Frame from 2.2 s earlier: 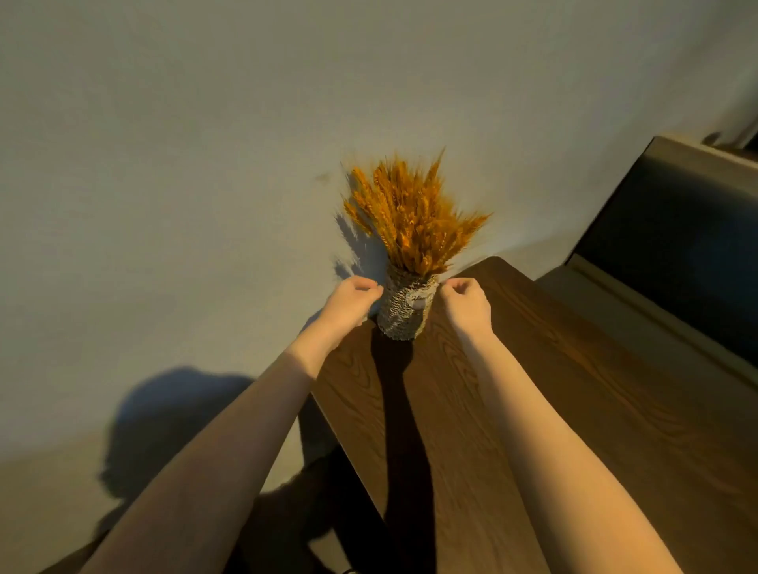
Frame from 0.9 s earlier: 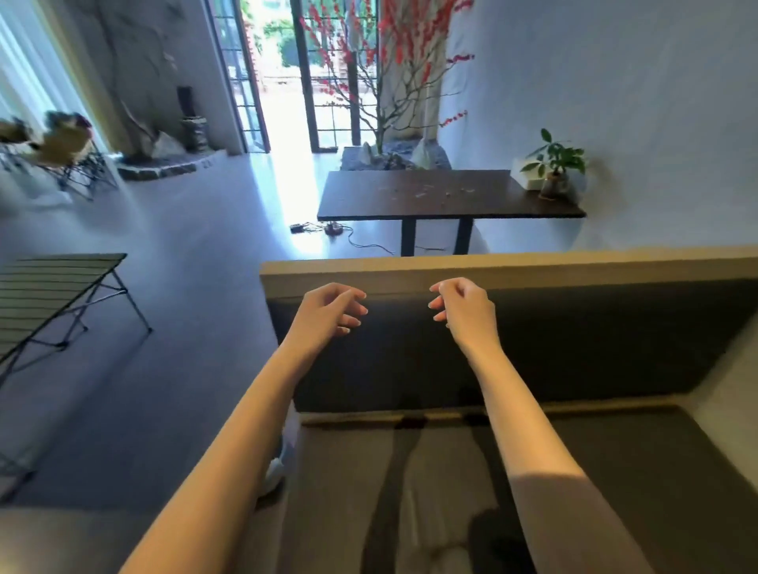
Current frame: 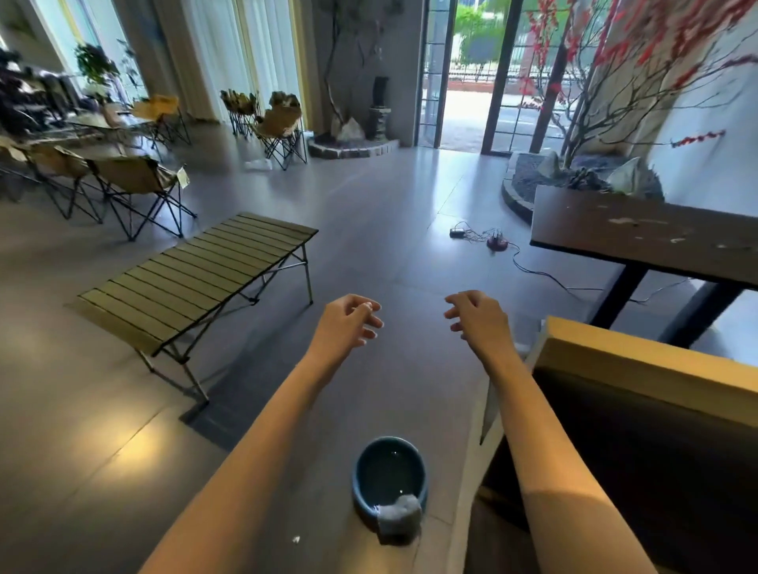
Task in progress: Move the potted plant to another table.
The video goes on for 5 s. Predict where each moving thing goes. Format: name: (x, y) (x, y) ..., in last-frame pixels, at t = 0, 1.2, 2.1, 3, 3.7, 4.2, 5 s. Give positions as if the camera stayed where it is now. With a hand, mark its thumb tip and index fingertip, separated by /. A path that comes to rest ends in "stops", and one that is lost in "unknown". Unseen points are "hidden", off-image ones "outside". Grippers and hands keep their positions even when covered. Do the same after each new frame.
left hand: (368, 309)/(380, 311) (446, 164)/(448, 170) (588, 168)/(590, 171) (701, 181)/(706, 185) outside outside outside
right hand: (454, 295)/(446, 300) (489, 179)/(487, 183) (629, 181)/(625, 184) outside/(755, 203) outside outside outside

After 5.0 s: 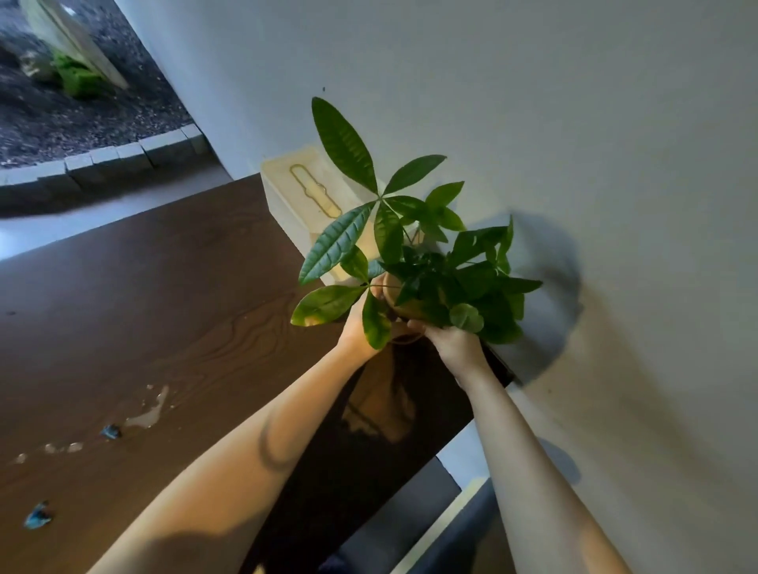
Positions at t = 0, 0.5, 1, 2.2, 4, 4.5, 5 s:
green leafy plant in glass pot: (411, 284) (134, 331) outside hidden hidden hidden hidden

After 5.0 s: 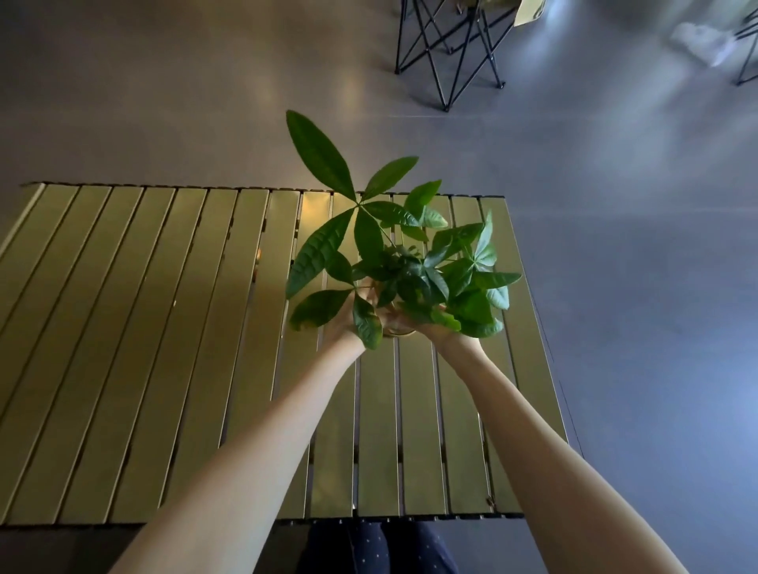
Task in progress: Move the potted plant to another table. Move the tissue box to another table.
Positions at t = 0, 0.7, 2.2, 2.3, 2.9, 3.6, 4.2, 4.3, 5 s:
green leafy plant in glass pot: (403, 285) (421, 293) stops
left hand: (370, 311)/(369, 297) (560, 364)/(565, 376) unknown
right hand: (405, 312)/(416, 286) (657, 352)/(622, 338) unknown

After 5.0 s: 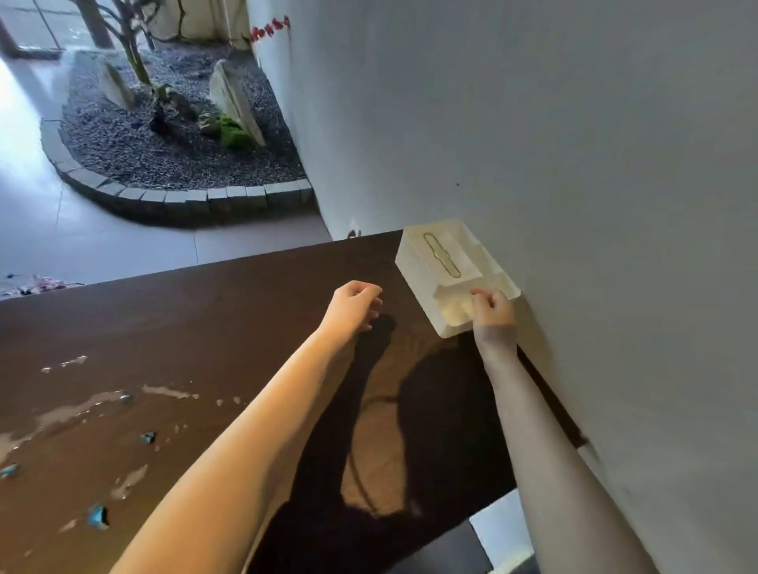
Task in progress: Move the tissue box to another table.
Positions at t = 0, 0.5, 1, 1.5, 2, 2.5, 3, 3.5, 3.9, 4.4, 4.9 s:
white tissue box with compartments: (452, 275) (459, 272) (456, 278) (433, 259) (279, 262) outside outside hidden hidden hidden hidden
left hand: (376, 286)/(380, 289) (432, 263)/(413, 270) (432, 272)/(421, 280) (399, 239)/(361, 251) (203, 263)/(178, 269) outside unknown
right hand: (478, 290)/(471, 290) (508, 295)/(505, 305) (502, 303)/(493, 305) (498, 278)/(489, 280) (365, 238)/(366, 253) (37, 332)/(80, 318) outside outside unknown

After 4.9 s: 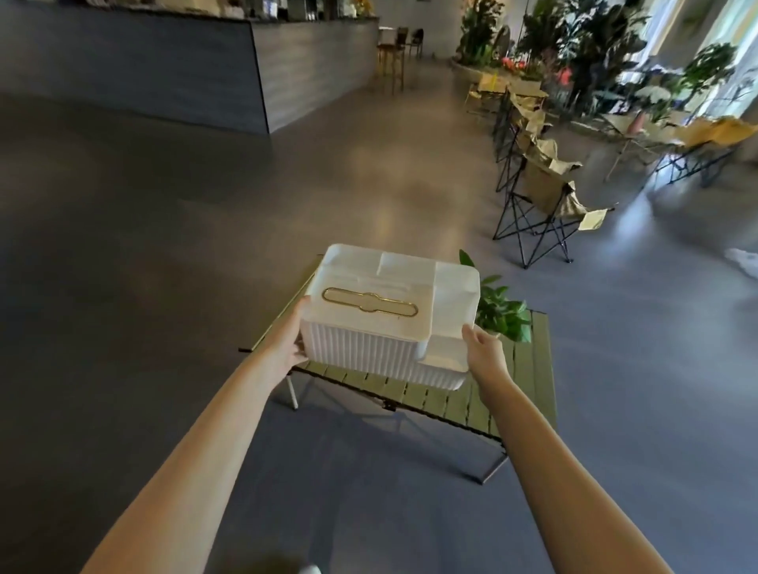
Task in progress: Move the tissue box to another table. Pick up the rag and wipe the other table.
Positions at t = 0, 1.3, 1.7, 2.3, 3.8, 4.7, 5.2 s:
white tissue box with compartments: (390, 315) (347, 296) (345, 300) (330, 260) hidden hidden hidden
left hand: (311, 298)/(314, 308) (313, 294)/(317, 300) (314, 297)/(316, 301) (354, 238)/(355, 244) unknown
right hand: (466, 326)/(450, 335) (382, 316)/(375, 314) (379, 320)/(374, 319) (407, 265)/(405, 266) unknown

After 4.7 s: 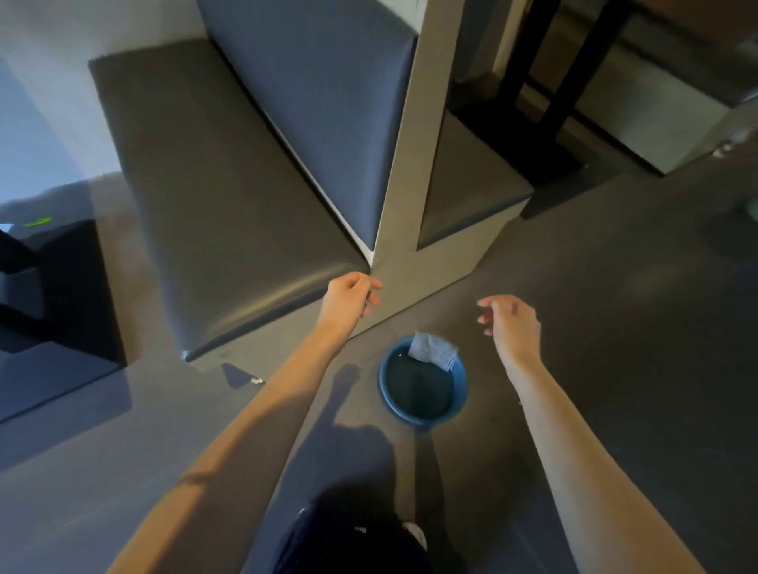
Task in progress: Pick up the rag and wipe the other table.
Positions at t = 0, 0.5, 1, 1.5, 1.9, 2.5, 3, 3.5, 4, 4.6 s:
gray rag: (434, 350) (434, 350) (434, 350) (434, 354) (440, 348) (440, 326) (434, 345) (434, 352) (450, 317) (207, 171)
left hand: (363, 284)/(381, 290) (395, 339)/(404, 343) (415, 341)/(410, 337) (420, 341)/(418, 344) (424, 336)/(424, 336) (416, 305)/(419, 306) (427, 324)/(431, 338) (433, 341)/(434, 344) (435, 294)/(437, 308) (125, 112)/(167, 167)
right hand: (495, 305)/(476, 303) (465, 356)/(457, 354) (460, 352)/(456, 365) (453, 354)/(455, 356) (460, 350)/(460, 350) (475, 316)/(472, 316) (450, 331)/(444, 333) (441, 339)/(437, 338) (474, 292)/(473, 298) (240, 101)/(254, 95)

